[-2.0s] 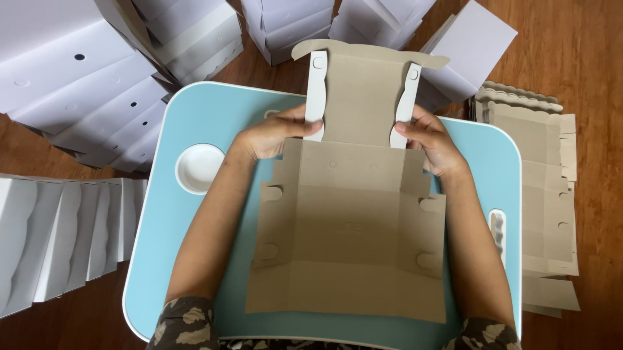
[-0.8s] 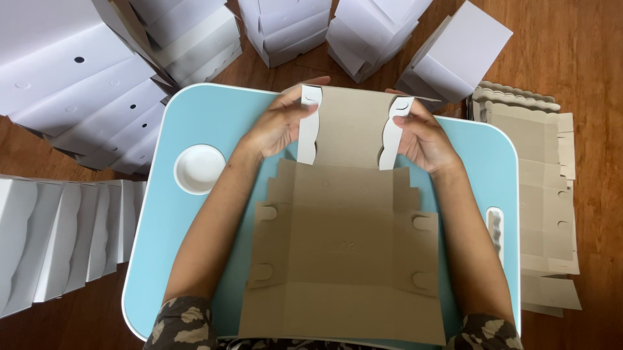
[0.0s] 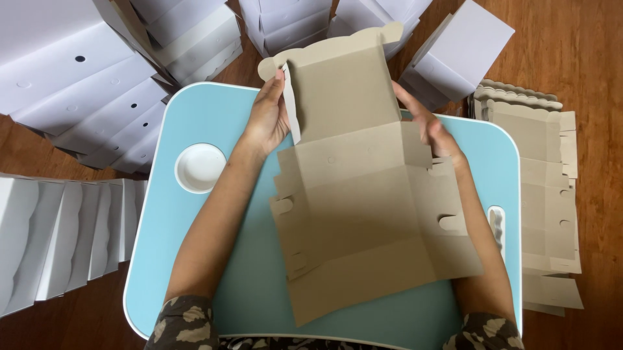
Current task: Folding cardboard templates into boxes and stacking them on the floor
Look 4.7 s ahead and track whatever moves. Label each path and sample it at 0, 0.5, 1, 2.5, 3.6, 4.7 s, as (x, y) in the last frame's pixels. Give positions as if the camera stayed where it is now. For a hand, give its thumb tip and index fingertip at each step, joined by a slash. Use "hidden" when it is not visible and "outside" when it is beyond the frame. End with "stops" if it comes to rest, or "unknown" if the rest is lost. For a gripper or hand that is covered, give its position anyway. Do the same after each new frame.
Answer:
brown and white cardboard box template: (355, 180) (355, 180) (355, 188) (366, 211) (360, 237) (348, 242)
left hand: (281, 70)/(293, 73) (318, 107)/(320, 109) (295, 99)/(340, 130) (358, 171)/(369, 178) (247, 176)/(283, 166) (318, 206)/(345, 121)
right hand: (430, 113)/(392, 90) (396, 137)/(393, 101) (376, 169)/(373, 114) (399, 189)/(367, 161) (444, 178)/(410, 144) (389, 208)/(370, 145)

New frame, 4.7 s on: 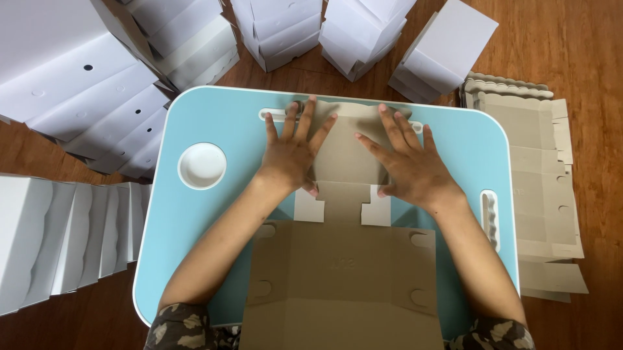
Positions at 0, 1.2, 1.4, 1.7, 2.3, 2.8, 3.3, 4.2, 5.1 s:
brown and white cardboard box template: (343, 228) (339, 233) (336, 227) (334, 226) (333, 233) (331, 261) (327, 242) (332, 298) (341, 256)
left hand: (312, 197)/(333, 114) (305, 231)/(308, 187) (292, 209)/(296, 176) (285, 210)/(289, 181) (288, 217)/(273, 160) (227, 229)/(238, 219) (247, 193)/(257, 182) (205, 334)/(277, 276) (355, 319)/(319, 267)
right hand: (381, 196)/(359, 136) (384, 213)/(359, 199) (372, 235)/(368, 203) (386, 226)/(389, 211) (386, 218)/(388, 212) (408, 251)/(405, 248) (403, 221)/(396, 218) outside/(417, 282) (346, 310)/(353, 270)

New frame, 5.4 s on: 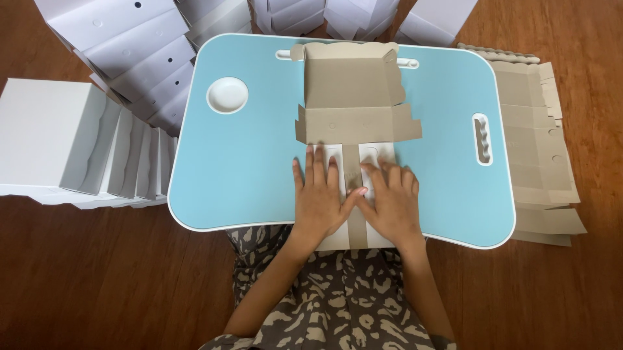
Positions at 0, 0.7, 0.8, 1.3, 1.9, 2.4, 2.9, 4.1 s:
brown and white cardboard box template: (351, 146) (353, 144) (352, 143) (353, 144) (359, 140) (363, 139) (362, 147) (368, 138)
left hand: (367, 192)/(332, 158) (362, 183)/(334, 152) (359, 194)/(333, 152) (349, 184)/(326, 151) (354, 177)/(337, 146) (354, 198)/(356, 149) (285, 192)/(298, 188) (299, 200)/(298, 198)
right hand: (353, 197)/(363, 165) (353, 186)/(362, 153) (351, 184)/(363, 149) (363, 180)/(364, 152) (355, 191)/(368, 155) (391, 194)/(384, 159) (432, 212)/(426, 192) (451, 205)/(436, 210)

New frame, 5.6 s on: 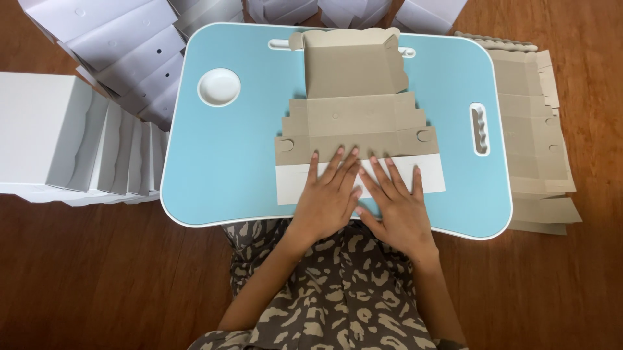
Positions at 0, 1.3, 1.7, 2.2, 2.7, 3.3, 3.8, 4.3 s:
brown and white cardboard box template: (355, 126) (352, 167) (356, 182) (361, 166) (363, 150) (358, 165) (362, 160) (365, 154)
left hand: (359, 192)/(358, 163) (319, 249)/(355, 209) (330, 253)/(350, 229) (337, 191)/(328, 154) (328, 142)/(316, 119) (304, 118)/(325, 144) (292, 136)/(305, 146) (318, 163)/(321, 130)
right hand: (356, 208)/(358, 170) (381, 228)/(360, 216) (369, 250)/(371, 252) (374, 197)/(359, 180) (368, 155)/(365, 129) (371, 179)/(370, 149) (376, 167)/(373, 146) (367, 161)/(372, 139)

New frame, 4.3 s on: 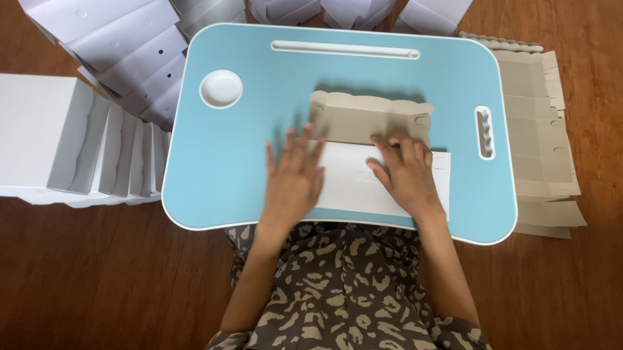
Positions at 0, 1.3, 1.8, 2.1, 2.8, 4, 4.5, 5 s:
brown and white cardboard box template: (369, 157) (417, 155) (425, 162) (383, 149) (371, 135) (374, 135) (379, 137) (380, 134)
left hand: (321, 167)/(324, 133) (317, 179)/(298, 158) (315, 179)/(302, 150) (309, 177)/(294, 143) (315, 197)/(351, 190) (313, 183)/(309, 181) (311, 188)/(319, 184) (316, 189)/(322, 184)
right hand: (370, 165)/(376, 142) (446, 180)/(492, 166) (482, 215)/(542, 213) (387, 237)/(387, 231) (337, 227)/(348, 174) (325, 220)/(345, 175) (329, 218)/(329, 220) (333, 198)/(332, 207)

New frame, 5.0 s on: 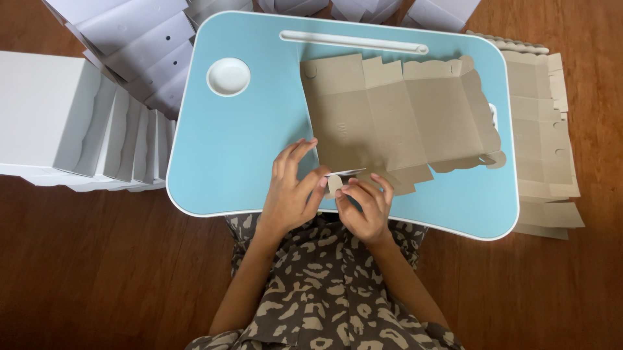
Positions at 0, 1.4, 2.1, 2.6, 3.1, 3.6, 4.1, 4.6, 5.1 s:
brown and white cardboard box template: (389, 123) (383, 118) (384, 127) (378, 123) (382, 123) (380, 121) (366, 118) (366, 117) (359, 115)
left hand: (324, 177)/(329, 172) (332, 186)/(330, 177) (321, 182)/(323, 184) (296, 168)/(299, 171) (314, 171)/(305, 177) (318, 172)/(308, 177) (318, 165)/(315, 166) (359, 169)/(361, 167) (356, 185)/(365, 174)
right hand: (339, 188)/(338, 196) (344, 176)/(332, 174) (333, 186)/(321, 170) (403, 199)/(396, 178) (402, 175)/(406, 178) (376, 171)/(385, 176) (365, 178)/(362, 173) (367, 176)/(364, 175) (366, 181)/(368, 188)

